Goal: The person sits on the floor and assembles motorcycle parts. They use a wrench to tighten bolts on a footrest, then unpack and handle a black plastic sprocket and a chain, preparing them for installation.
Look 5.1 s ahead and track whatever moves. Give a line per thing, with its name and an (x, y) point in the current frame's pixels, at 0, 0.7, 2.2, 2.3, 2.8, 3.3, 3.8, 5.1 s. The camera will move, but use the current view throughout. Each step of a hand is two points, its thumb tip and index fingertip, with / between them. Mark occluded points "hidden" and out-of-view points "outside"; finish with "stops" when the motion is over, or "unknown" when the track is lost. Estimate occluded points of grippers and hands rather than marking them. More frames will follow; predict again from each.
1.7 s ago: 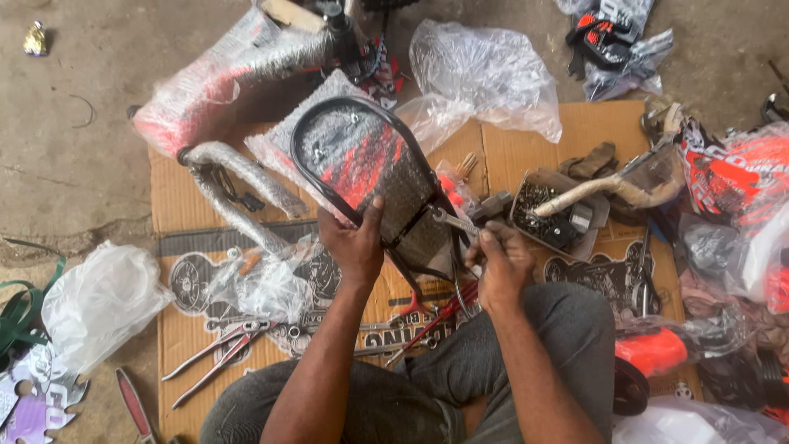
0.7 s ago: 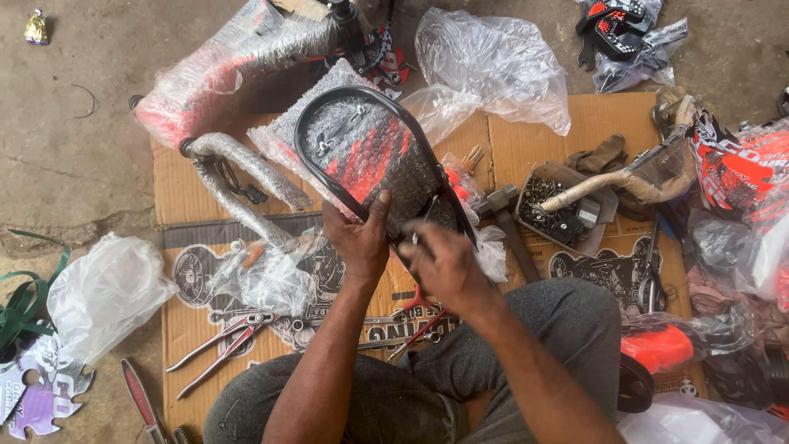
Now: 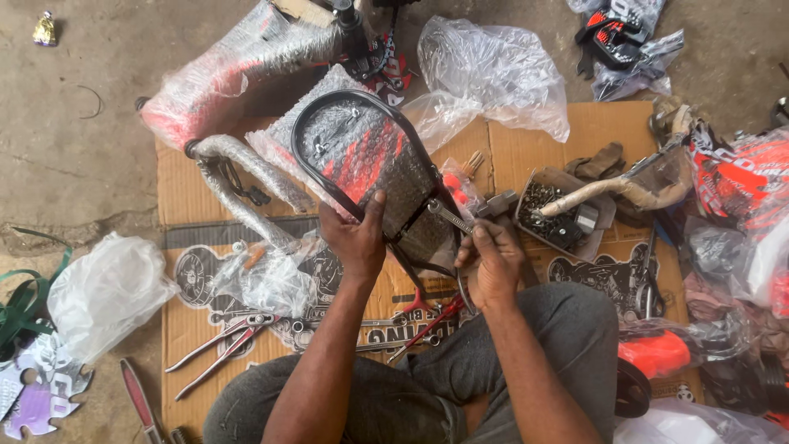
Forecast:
small silver wrench: (454, 220) (446, 224) (442, 220) (436, 222) (416, 225) (435, 224) stops
left hand: (378, 194)/(351, 189) (379, 193)/(353, 203) (374, 195)/(335, 189) (373, 192)/(351, 200) (374, 199)/(353, 199) (372, 191)/(348, 197) (368, 193)/(342, 191) (367, 194)/(337, 184)
right hand: (476, 231)/(476, 228) (456, 233)/(456, 235) (451, 233)/(450, 232) (446, 234)/(440, 237) (421, 232)/(409, 237) (442, 234)/(436, 238) (453, 225)/(451, 230) (456, 229)/(452, 239)

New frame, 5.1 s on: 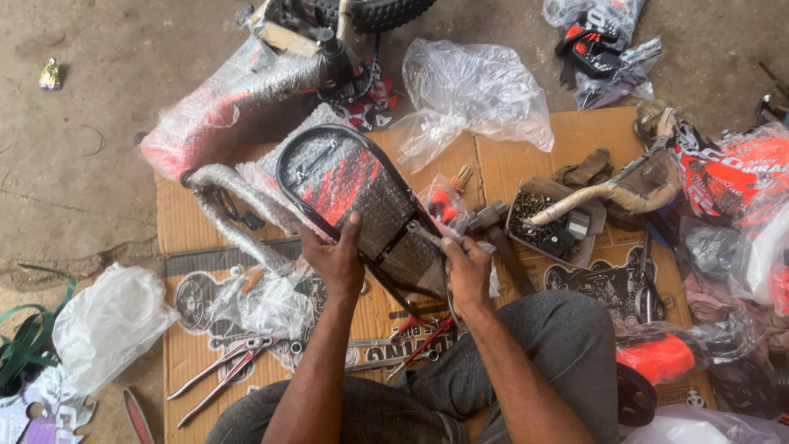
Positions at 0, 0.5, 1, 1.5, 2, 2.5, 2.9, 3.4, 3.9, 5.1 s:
bubble-wrapped orange seat with black metal frame: (354, 200) (354, 199) (359, 190) (360, 177) (497, 122) (456, 128) stops
small silver wrench: (432, 238) (413, 254) (417, 244) (535, 223) (550, 169) (500, 171) (274, 337) hidden hidden hidden
left hand: (354, 213)/(327, 205) (355, 216)/(324, 201) (375, 227)/(344, 212) (384, 193)/(346, 198) (530, 133)/(543, 96) (312, 250)/(288, 221) outside outside outside outside
right hand: (447, 242)/(444, 252) (421, 265)/(409, 282) (417, 240)/(403, 259) (507, 243)/(492, 237) (530, 158)/(519, 150) (482, 171)/(471, 180) (261, 365)/(238, 357) outside (129, 353)/(101, 357) (159, 327)/(136, 314)

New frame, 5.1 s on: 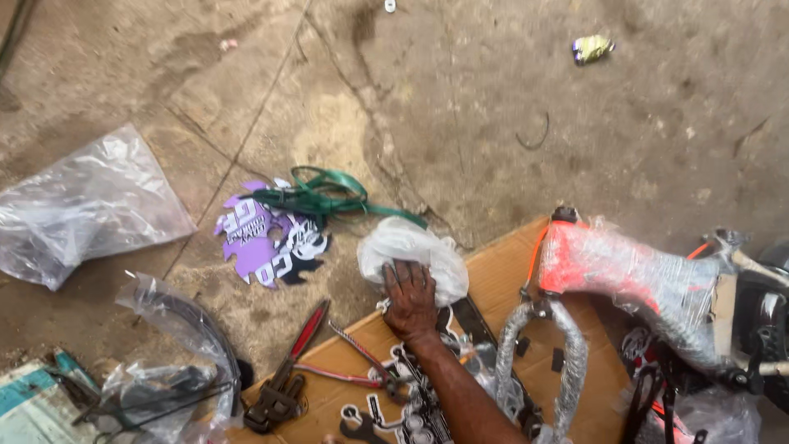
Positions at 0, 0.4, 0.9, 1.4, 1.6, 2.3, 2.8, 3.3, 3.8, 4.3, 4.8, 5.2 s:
small silver wrench: hidden hidden (400, 301) hidden hidden hidden outside outside hidden hidden hidden hidden
left hand: (331, 443)/(320, 433) (361, 436)/(354, 428) outside outside outside outside outside outside outside outside outside outside
right hand: (386, 290)/(387, 264) (388, 293)/(388, 267) (405, 309)/(398, 290) outside outside outside outside outside outside outside outside outside

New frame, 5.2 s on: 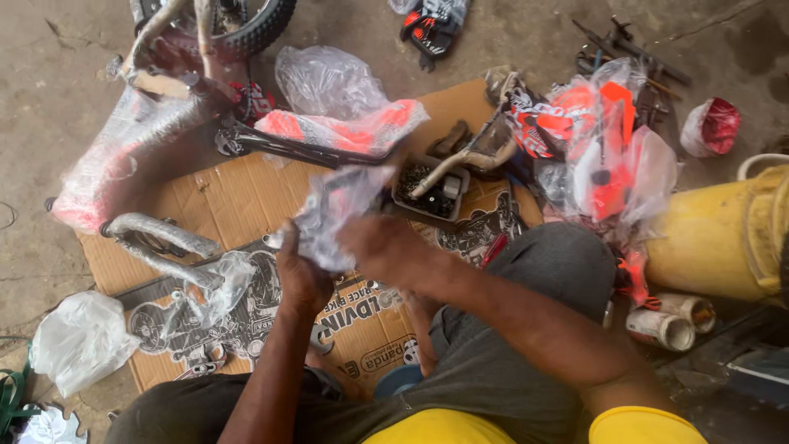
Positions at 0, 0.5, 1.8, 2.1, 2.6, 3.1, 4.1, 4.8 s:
small clear bag of metal brackets: (335, 212) (411, 215) (556, 201) (540, 217) (529, 216) (520, 205) (526, 167) (287, 252)
black training wheel with orange hub: hidden hidden (627, 250) (548, 286) (532, 299) (507, 290) (586, 175) (287, 226)
black training wheel: hidden hidden (470, 312) (470, 312) (470, 312) (451, 312) (591, 89) (334, 275)
left hand: (297, 225)/(322, 228) (366, 237)/(362, 212) (545, 212)/(543, 198) (523, 219)/(519, 205) (511, 218)/(505, 199) (505, 213)/(498, 190) (414, 106)/(424, 110) (288, 263)/(288, 252)
right hand: (353, 243)/(346, 239) (331, 236)/(328, 206) (578, 261)/(604, 248) (502, 313)/(519, 298) (492, 310)/(501, 300) (473, 305)/(474, 291) (626, 118)/(627, 121) (343, 259)/(331, 254)

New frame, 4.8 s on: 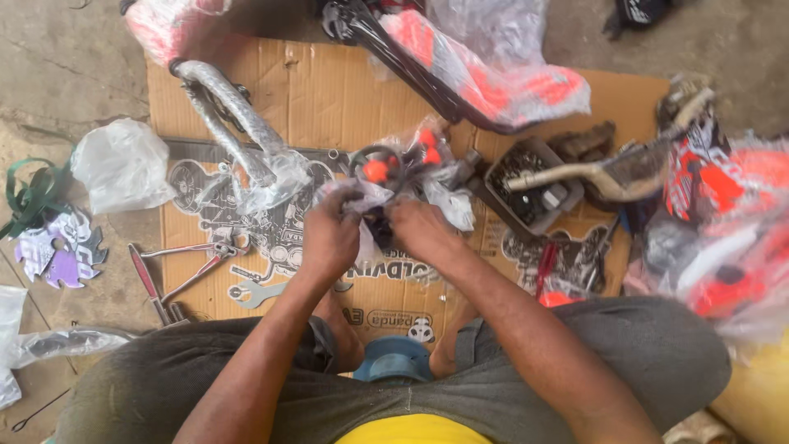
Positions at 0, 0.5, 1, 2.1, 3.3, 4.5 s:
small clear bag of metal brackets: (355, 197) (392, 206) (416, 333) (324, 214) (301, 222) (301, 222)
black training wheel with orange hub: (377, 169) (377, 169) (377, 169) (377, 169) (411, 214) (376, 162)
black training wheel: (385, 227) (374, 235) (362, 245) (362, 245) hidden hidden
left hand: (350, 209)/(355, 194) (377, 200)/(386, 195) (376, 266)/(346, 224) (312, 206)/(314, 201) (384, 218)/(374, 202) (349, 165)/(346, 120)
right hand: (403, 221)/(393, 209) (397, 210)/(377, 169) (435, 245)/(434, 208) (379, 204)/(377, 185) (437, 207)/(443, 177) (388, 221)/(391, 209)

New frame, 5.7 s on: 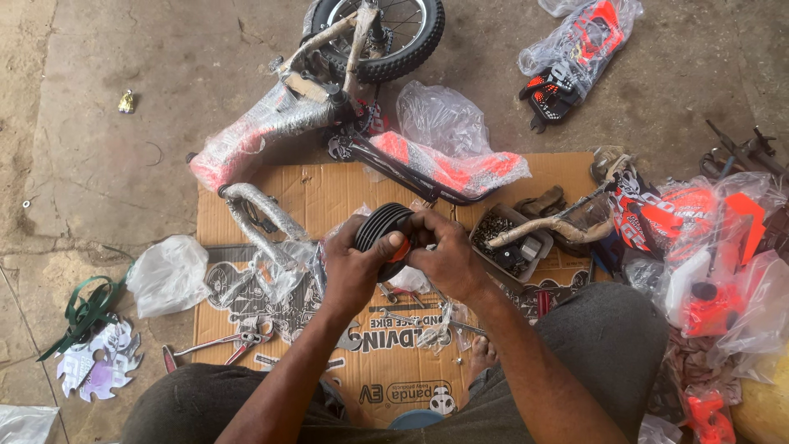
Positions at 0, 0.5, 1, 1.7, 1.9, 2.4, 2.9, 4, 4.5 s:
black training wheel with orange hub: (387, 239) (397, 241) (424, 230) (400, 231) (385, 233) (385, 243) (388, 247) (373, 221) (336, 212)
left hand: (398, 239)/(388, 232) (359, 214)/(390, 217) (382, 216)/(375, 207) (370, 214)/(385, 190) (376, 218)/(383, 188) (378, 210)/(405, 225) (384, 215)/(407, 233) (350, 205)/(364, 178) (294, 192)/(320, 168)
right hand: (403, 255)/(405, 233) (407, 266)/(408, 215) (452, 217)/(429, 202) (423, 219)/(412, 196) (409, 232)/(403, 203) (400, 273)/(393, 236) (400, 273)/(402, 233) (410, 296)/(402, 293) (401, 297)/(401, 292)

